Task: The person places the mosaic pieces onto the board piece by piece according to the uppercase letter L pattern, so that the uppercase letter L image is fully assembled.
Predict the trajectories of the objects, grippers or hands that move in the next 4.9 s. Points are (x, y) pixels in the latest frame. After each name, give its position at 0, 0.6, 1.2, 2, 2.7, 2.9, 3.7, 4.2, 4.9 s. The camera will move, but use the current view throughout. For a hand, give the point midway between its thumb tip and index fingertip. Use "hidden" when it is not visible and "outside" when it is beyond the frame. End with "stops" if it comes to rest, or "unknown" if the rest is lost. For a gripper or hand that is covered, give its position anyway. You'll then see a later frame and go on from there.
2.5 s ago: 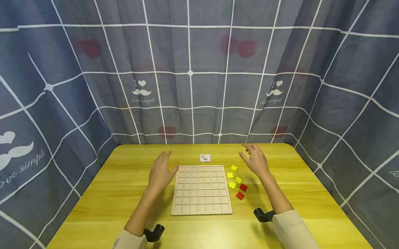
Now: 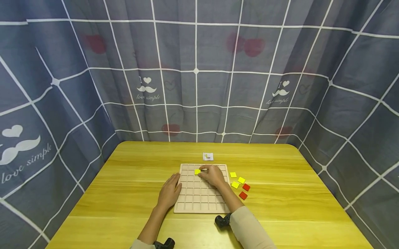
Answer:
yellow square mosaic tile: (233, 174) (233, 174) (233, 174) (225, 168) (200, 175) (198, 176) stops
right hand: (197, 173) (207, 171) (233, 172) (225, 171) (199, 176) (197, 178) (199, 177) (220, 170) (241, 180)

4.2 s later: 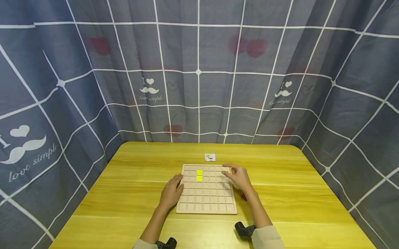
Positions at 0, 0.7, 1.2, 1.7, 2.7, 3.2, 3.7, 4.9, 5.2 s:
yellow square mosaic tile: (243, 181) (243, 181) (244, 180) (234, 177) (199, 184) stops
yellow square mosaic tile: (237, 185) (237, 185) (237, 185) (237, 185) (237, 185) (237, 185) hidden (235, 180) (225, 175)
right hand: (222, 171) (243, 180) (243, 183) (233, 180) (197, 187) (201, 185) (223, 181) (234, 183) (225, 178)

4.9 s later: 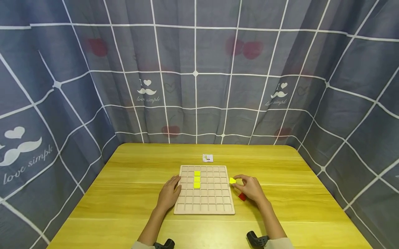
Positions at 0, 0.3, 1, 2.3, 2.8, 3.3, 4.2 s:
yellow square mosaic tile: (233, 181) (223, 176) (199, 189) (197, 192) stops
red square mosaic tile: (246, 188) (246, 188) (246, 188) hidden (246, 187) (242, 183) (204, 192)
right hand: (232, 184) (222, 178) (198, 190) (223, 187) (245, 189) (241, 187) (203, 194)

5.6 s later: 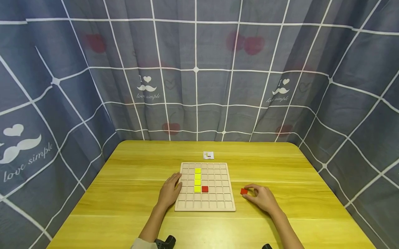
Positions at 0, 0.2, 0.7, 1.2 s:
red square mosaic tile: (244, 191) (244, 190) (225, 186) (213, 188)
right hand: (243, 194) (244, 192) (224, 189) (211, 191)

